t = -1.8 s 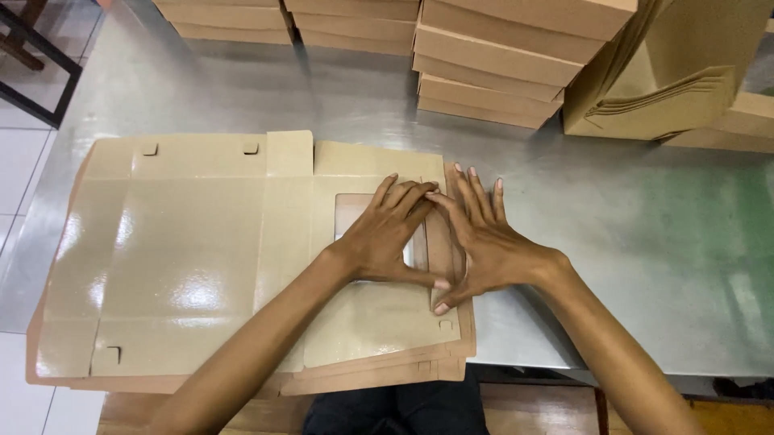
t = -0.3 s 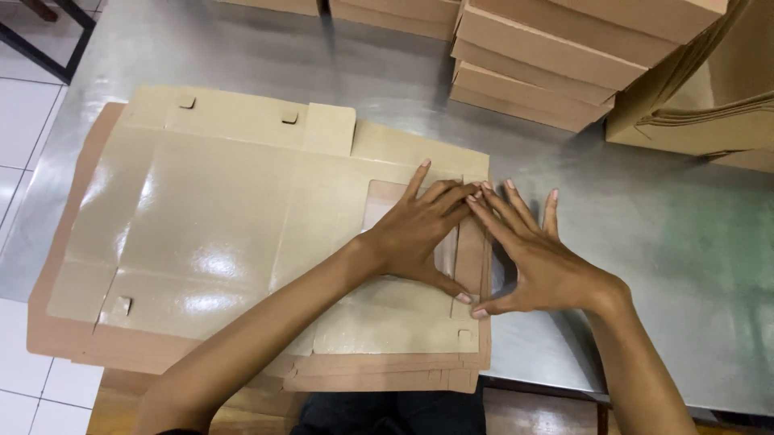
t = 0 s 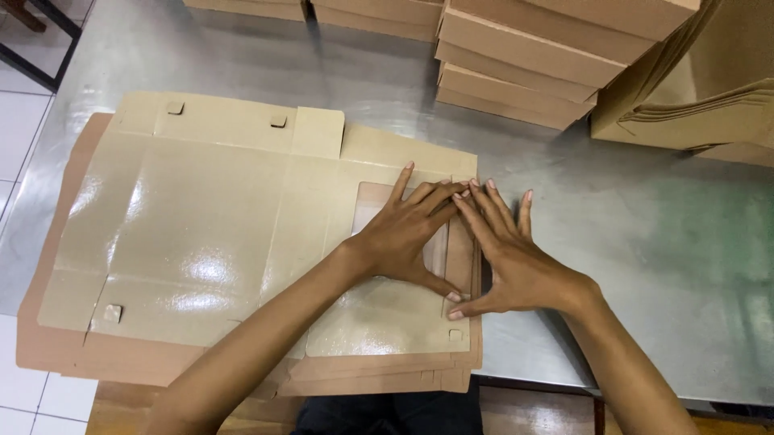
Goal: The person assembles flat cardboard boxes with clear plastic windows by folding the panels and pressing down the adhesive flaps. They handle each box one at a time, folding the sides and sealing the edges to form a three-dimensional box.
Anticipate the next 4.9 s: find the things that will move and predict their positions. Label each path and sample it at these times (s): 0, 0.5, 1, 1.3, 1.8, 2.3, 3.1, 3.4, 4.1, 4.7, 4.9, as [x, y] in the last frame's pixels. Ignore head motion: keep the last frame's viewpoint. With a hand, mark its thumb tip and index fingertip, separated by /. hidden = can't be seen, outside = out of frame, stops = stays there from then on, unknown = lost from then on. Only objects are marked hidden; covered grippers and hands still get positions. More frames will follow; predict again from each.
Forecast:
flat cardboard box blank with plastic window: [269, 226] [272, 224] [269, 226] [268, 225] [272, 224] [271, 226] [275, 234] [278, 239] [281, 235] stops
left hand: [457, 304]/[476, 195] [462, 302]/[467, 201] [460, 300]/[467, 201] [458, 305]/[467, 202] [458, 304]/[467, 204] [459, 303]/[468, 202] [457, 238]/[464, 198] [473, 305]/[439, 276] [509, 348]/[492, 310] [502, 344]/[498, 324] [510, 332]/[492, 332]
right hand: [447, 321]/[455, 193] [479, 227]/[485, 174] [477, 188]/[492, 160] [466, 184]/[496, 161] [464, 179]/[495, 159] [477, 181]/[494, 159] [533, 131]/[524, 151] [508, 176]/[522, 203] [495, 171]/[500, 178] [505, 170]/[514, 164] [506, 169]/[513, 156]

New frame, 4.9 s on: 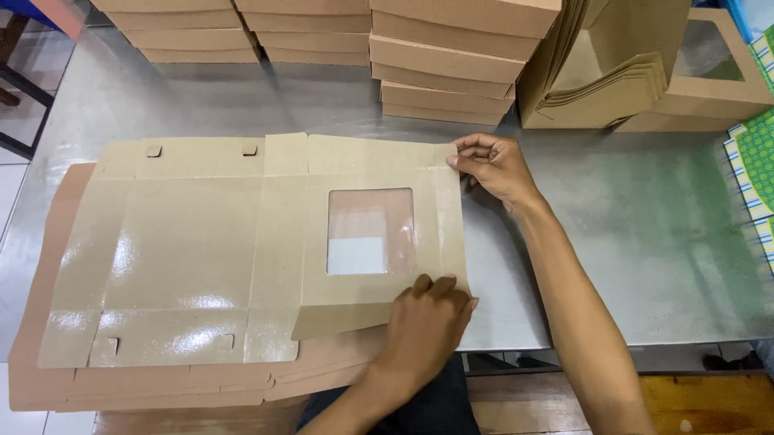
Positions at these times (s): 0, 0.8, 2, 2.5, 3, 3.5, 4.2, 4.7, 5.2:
left hand: [472, 303]/[458, 307] [454, 292]/[461, 283] [336, 301]/[351, 284] [348, 272]/[350, 226] stops
right hand: [447, 161]/[452, 150] [453, 181]/[448, 172] [444, 297]/[442, 279] [445, 292]/[447, 266] [395, 298]/[406, 231] [331, 300]/[334, 205] [349, 298]/[365, 203] [434, 295]/[467, 200] [402, 297]/[428, 196]

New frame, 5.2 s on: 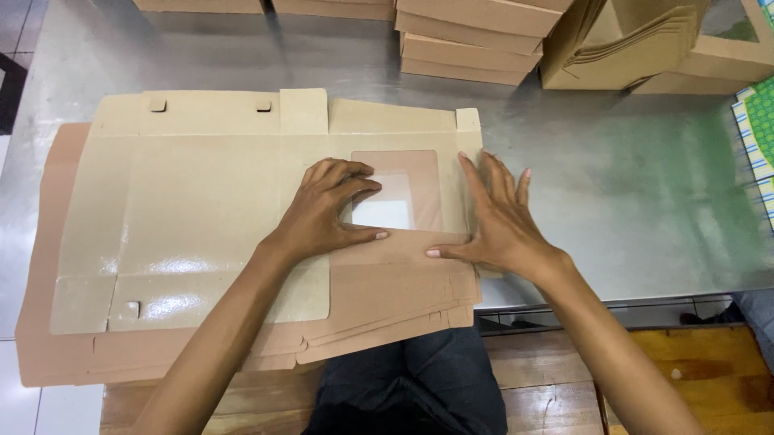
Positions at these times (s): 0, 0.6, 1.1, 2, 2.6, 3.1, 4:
left hand: [380, 237]/[380, 190] [379, 236]/[372, 192] [378, 235]/[379, 192] [389, 158]/[404, 108] [431, 221]/[410, 181] [423, 213]/[408, 175] [432, 218]/[408, 171]
right hand: [434, 258]/[461, 155] [345, 262]/[347, 153] [428, 261]/[438, 155] [446, 262]/[458, 191] [437, 290]/[452, 220] [461, 162]/[489, 108] [387, 155]/[431, 87]

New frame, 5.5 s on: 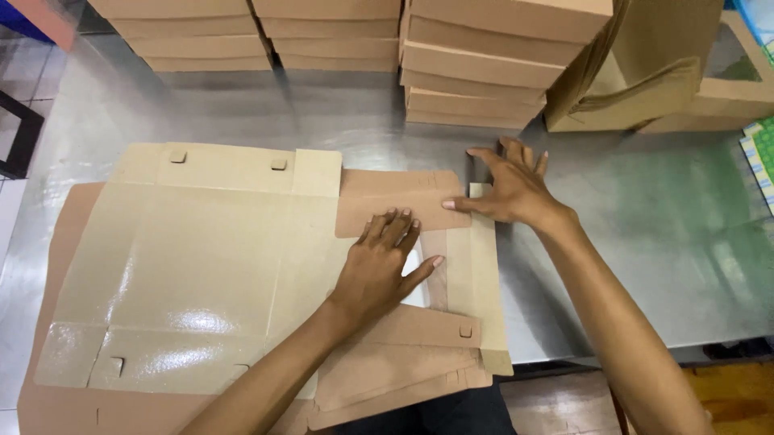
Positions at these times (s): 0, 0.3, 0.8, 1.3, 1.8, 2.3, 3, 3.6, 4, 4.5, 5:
flat cardboard box blank with plastic window: [278, 263] [278, 264] [278, 262] [276, 260] [273, 264] [281, 270] [278, 264] [266, 217] [247, 149] [341, 272] [339, 285]
left hand: [438, 258]/[418, 224] [438, 258]/[418, 225] [437, 261]/[416, 226] [439, 261]/[414, 224] [432, 254]/[416, 227] [411, 250]/[411, 228] [375, 201]/[385, 195] [347, 111]/[301, 136] [364, 178]/[396, 226] [407, 381]/[420, 367] [399, 394]/[410, 372]
right hand: [449, 206]/[470, 152] [468, 208]/[487, 154] [411, 205]/[438, 145] [345, 202]/[372, 139] [385, 205]/[410, 142] [460, 210]/[484, 156] [445, 307]/[431, 272] [421, 324]/[409, 315] [432, 216]/[422, 216] [481, 168]/[451, 169] [478, 205]/[460, 194]

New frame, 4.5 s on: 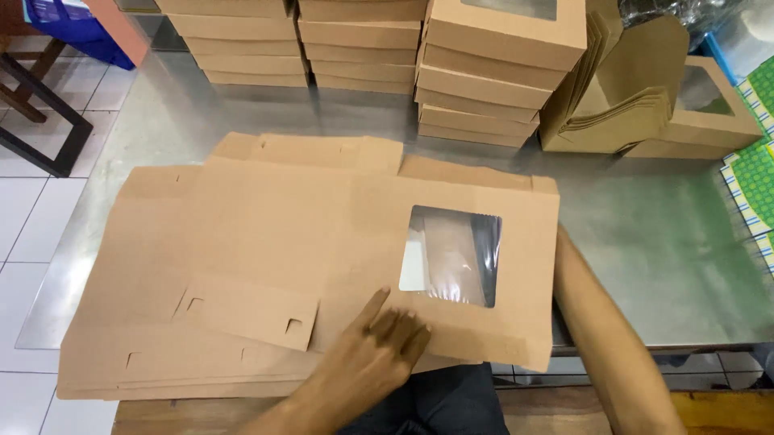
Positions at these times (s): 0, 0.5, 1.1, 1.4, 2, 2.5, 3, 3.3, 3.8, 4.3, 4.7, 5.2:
flat cardboard box blank with plastic window: [357, 248] [354, 262] [325, 271] [326, 260] [327, 251] [323, 253] [319, 258] [318, 258] [320, 256] [314, 257] stops
left hand: [408, 338]/[420, 327] [399, 363]/[411, 344] [411, 305]/[425, 279] [418, 285]/[427, 265] [413, 286]/[440, 283] [416, 283]/[437, 280] [402, 281]/[435, 286] [402, 282]/[419, 291] [414, 291]/[437, 284] [416, 297]/[426, 286] [418, 293]/[427, 287] [413, 282]/[422, 282]
right hand: [483, 171]/[457, 174] [479, 203]/[464, 195] [446, 204]/[440, 176] [491, 259]/[485, 257] [494, 292]/[491, 250] [465, 291]/[475, 210] [404, 296]/[415, 209] [392, 296]/[404, 206] [421, 301]/[442, 214] [479, 294]/[488, 226] [480, 290]/[490, 225] [433, 296]/[446, 216]

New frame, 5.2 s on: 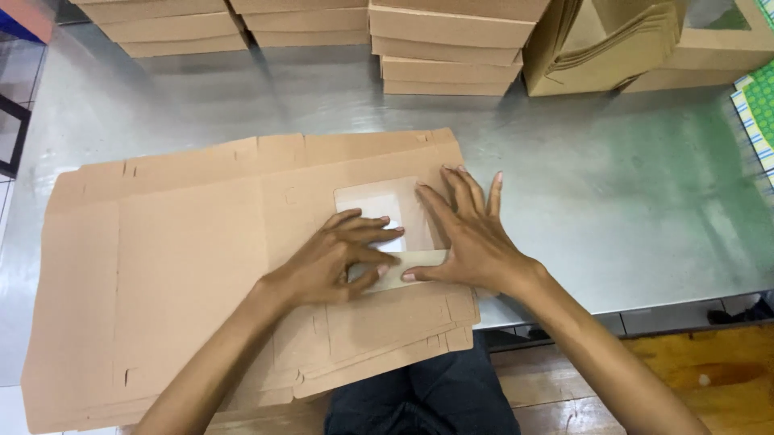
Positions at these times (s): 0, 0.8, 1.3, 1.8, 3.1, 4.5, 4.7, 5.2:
left hand: [385, 272]/[396, 269] [352, 177]/[353, 137] [361, 187]/[368, 156] [390, 233]/[390, 211] stops
right hand: [411, 280]/[418, 189] [404, 293]/[402, 284] [400, 293]/[393, 289] [449, 172]/[449, 157] [355, 190]/[355, 147] [418, 183]/[426, 137] [431, 182]/[436, 136] [445, 182]/[452, 133]

